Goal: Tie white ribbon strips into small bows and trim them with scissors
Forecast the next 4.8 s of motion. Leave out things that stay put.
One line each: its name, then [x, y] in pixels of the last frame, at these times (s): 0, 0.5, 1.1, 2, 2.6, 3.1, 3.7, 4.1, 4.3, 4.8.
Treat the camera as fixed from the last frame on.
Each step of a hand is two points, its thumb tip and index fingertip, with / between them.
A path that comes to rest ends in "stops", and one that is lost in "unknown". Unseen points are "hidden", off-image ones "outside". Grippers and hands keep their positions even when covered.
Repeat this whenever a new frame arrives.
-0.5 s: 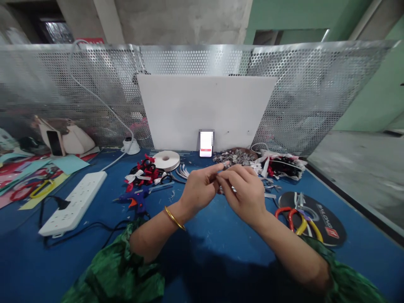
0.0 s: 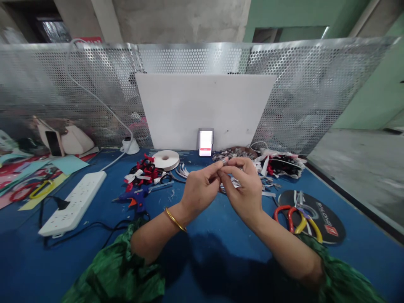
small silvery-white ribbon piece: [223, 167] [230, 168] [221, 168] [211, 214] [210, 218] [210, 226] [208, 226] [220, 221] stops
left hand: [219, 177]/[226, 161] [224, 181]/[233, 166] [226, 177]/[229, 159] [215, 219]/[216, 201] [216, 217]/[219, 214] [214, 213]/[221, 226] [211, 209]/[219, 230] [214, 212]/[223, 216] [212, 211]/[222, 214] [209, 210]/[215, 223]
right hand: [224, 172]/[219, 173] [226, 173]/[231, 166] [225, 171]/[222, 173] [219, 215]/[223, 223] [219, 214]/[219, 221] [218, 215]/[221, 222] [213, 230]/[214, 236] [222, 208]/[226, 218] [224, 207]/[226, 215] [222, 209]/[224, 218]

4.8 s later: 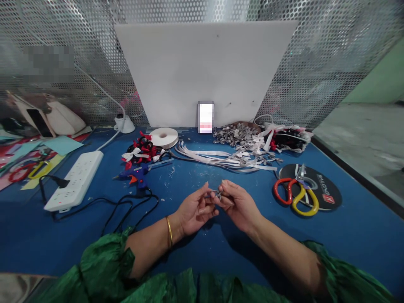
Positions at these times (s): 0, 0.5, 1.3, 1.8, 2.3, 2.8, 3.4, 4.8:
small silvery-white ribbon piece: [218, 193] [220, 198] [219, 196] [219, 199] [211, 188] [211, 191] stops
left hand: [209, 184]/[215, 196] [220, 192]/[217, 205] [219, 192]/[217, 195] [221, 202]/[221, 211] [212, 189]/[211, 194] [214, 196]/[212, 200] [211, 195]/[213, 199] [211, 194]/[212, 195]
right hand: [222, 182]/[225, 191] [222, 184]/[227, 193] [219, 186]/[226, 197] [214, 189]/[223, 200] [225, 179]/[220, 178] [218, 196]/[214, 199] [216, 190]/[217, 195] [218, 193]/[215, 197]

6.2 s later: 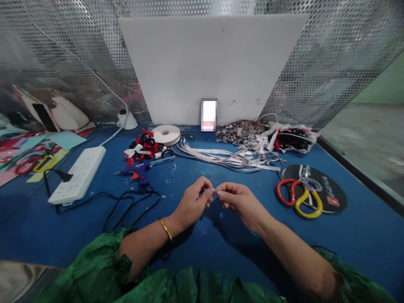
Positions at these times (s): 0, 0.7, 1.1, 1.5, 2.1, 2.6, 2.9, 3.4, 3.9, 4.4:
left hand: [214, 189]/[212, 193] [215, 185]/[213, 187] [220, 195]/[216, 187] [216, 187]/[213, 189] [212, 184]/[208, 187] [215, 186]/[211, 190] [214, 186]/[209, 190] [213, 184]/[211, 188] [211, 193]/[217, 182] [215, 194]/[216, 189]

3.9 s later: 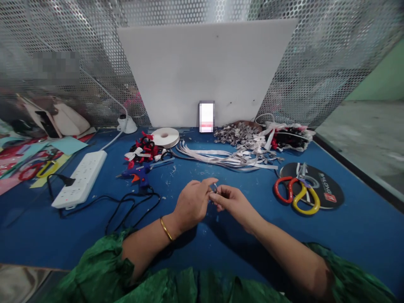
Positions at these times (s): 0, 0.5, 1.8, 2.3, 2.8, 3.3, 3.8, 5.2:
small silvery-white ribbon piece: [213, 189] [212, 191] [208, 190] [208, 192] [208, 193] [211, 192] [211, 194] [213, 198]
left hand: [210, 193]/[216, 181] [214, 193]/[215, 189] [209, 182]/[213, 189] [214, 194]/[209, 198] [215, 196]/[208, 198] [215, 193]/[210, 197] [211, 186]/[212, 190] [216, 196]/[213, 197]
right hand: [210, 192]/[217, 199] [210, 197]/[215, 202] [212, 194]/[216, 206] [212, 198]/[217, 207] [212, 202]/[213, 211] [214, 192]/[215, 195] [216, 193]/[218, 196] [213, 195]/[218, 204]

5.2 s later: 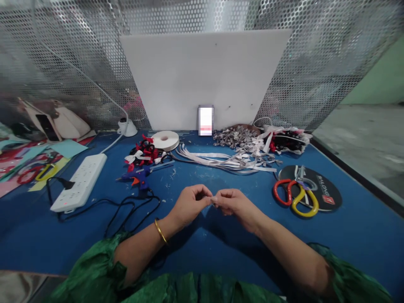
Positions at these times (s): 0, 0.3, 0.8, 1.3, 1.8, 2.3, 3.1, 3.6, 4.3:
left hand: [215, 199]/[213, 200] [217, 198]/[214, 203] [215, 193]/[213, 199] [213, 195]/[213, 192] [211, 197]/[210, 188] [211, 194]/[212, 194] [214, 198]/[211, 190] stops
right hand: [213, 198]/[218, 207] [214, 197]/[224, 205] [216, 192]/[226, 201] [213, 195]/[219, 201] [214, 197]/[222, 201] [213, 198]/[221, 202] [216, 201]/[223, 206] [214, 205]/[223, 208] [212, 202]/[221, 204]

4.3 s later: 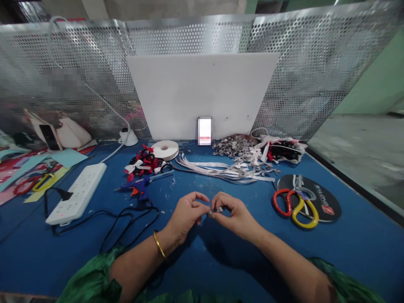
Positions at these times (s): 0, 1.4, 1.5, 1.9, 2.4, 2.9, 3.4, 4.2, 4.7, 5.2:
small silvery-white ribbon piece: [212, 210] [216, 201] [215, 201] [212, 202] [213, 217] [222, 187] [220, 195] stops
left hand: [211, 208]/[208, 201] [216, 205]/[214, 203] [216, 205]/[213, 203] [210, 203]/[207, 205] [216, 211]/[206, 216] [225, 180]/[217, 191] [226, 184]/[217, 193] [214, 175]/[217, 188] [223, 187]/[216, 193] [221, 188]/[215, 193]
right hand: [213, 213]/[221, 216] [217, 200]/[224, 206] [216, 201]/[223, 207] [220, 198]/[218, 205] [215, 207]/[222, 216] [225, 182]/[231, 191] [220, 185]/[226, 196] [225, 182]/[231, 193] [222, 186]/[231, 195] [222, 186]/[231, 196]

